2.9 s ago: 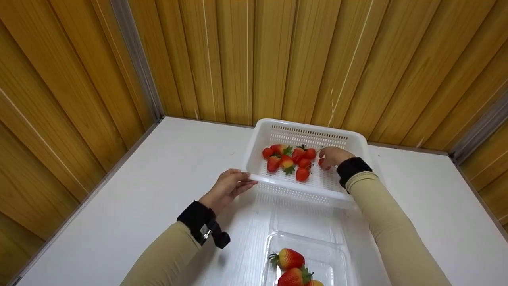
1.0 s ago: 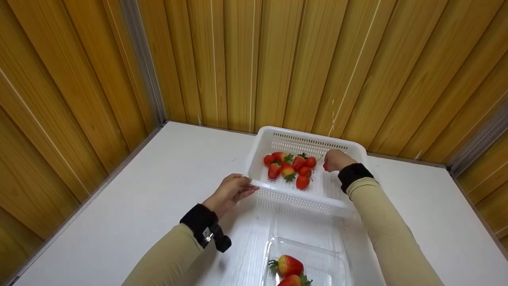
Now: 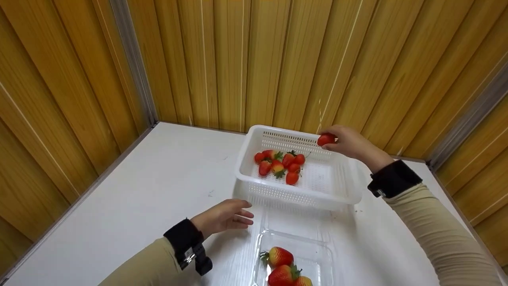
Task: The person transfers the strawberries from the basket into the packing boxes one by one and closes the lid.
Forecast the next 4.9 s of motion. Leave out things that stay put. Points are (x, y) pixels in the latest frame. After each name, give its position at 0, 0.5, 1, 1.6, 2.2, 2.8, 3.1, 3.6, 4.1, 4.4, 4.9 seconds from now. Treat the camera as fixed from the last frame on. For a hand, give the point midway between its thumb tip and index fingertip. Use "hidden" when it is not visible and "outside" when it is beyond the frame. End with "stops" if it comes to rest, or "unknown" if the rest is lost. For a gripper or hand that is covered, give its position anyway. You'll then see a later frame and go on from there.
red cherry with stem: (325, 140) (325, 164) (322, 206) (316, 266) outside outside outside (306, 282) (303, 277) stops
left hand: (254, 209) (259, 228) (259, 238) (261, 246) (264, 253) (266, 257) (264, 257) (262, 255) (261, 250) (257, 240) (250, 194)
right hand: (326, 145) (325, 170) (319, 213) (314, 275) outside outside outside outside (307, 280) (308, 244) (310, 166)

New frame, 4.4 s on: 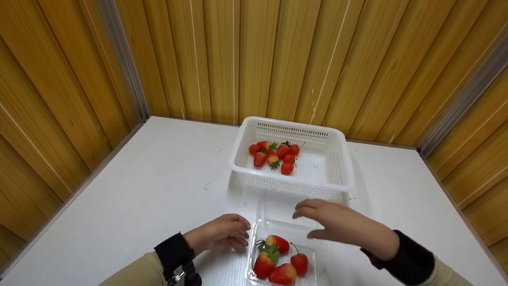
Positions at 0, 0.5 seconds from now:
left hand: (254, 230) (246, 186)
right hand: (304, 232) (305, 156)

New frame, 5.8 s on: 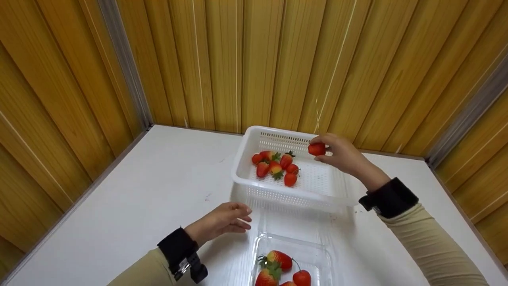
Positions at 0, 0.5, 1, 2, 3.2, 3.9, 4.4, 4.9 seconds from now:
red cherry with stem: (317, 149) (311, 201) (310, 271) outside outside stops
left hand: (256, 215) (258, 245) (262, 256) (261, 259) (261, 259) (260, 258) (255, 241) (248, 205)
right hand: (317, 155) (309, 209) (310, 280) outside outside outside (315, 274) (320, 220)

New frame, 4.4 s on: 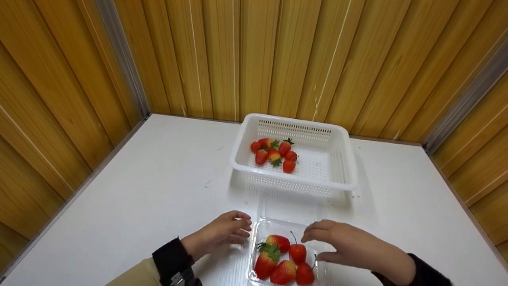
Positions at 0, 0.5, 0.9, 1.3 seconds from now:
left hand: (255, 225) (247, 191) (245, 176) (239, 169)
right hand: (313, 256) (317, 204) (311, 163) (302, 145)

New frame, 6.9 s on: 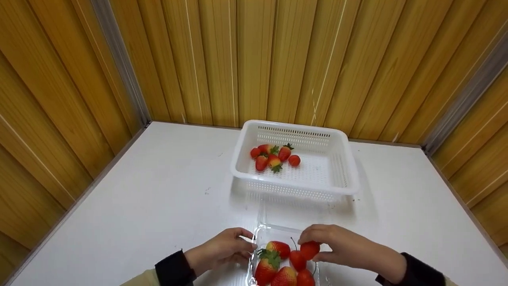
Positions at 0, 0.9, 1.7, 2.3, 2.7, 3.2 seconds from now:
red cherry with stem: (310, 249) (312, 267) stops
left hand: (260, 247) (261, 249) (262, 250) (262, 248) (251, 219) (238, 182)
right hand: (309, 257) (310, 276) (308, 279) (310, 274) (311, 231) (311, 162)

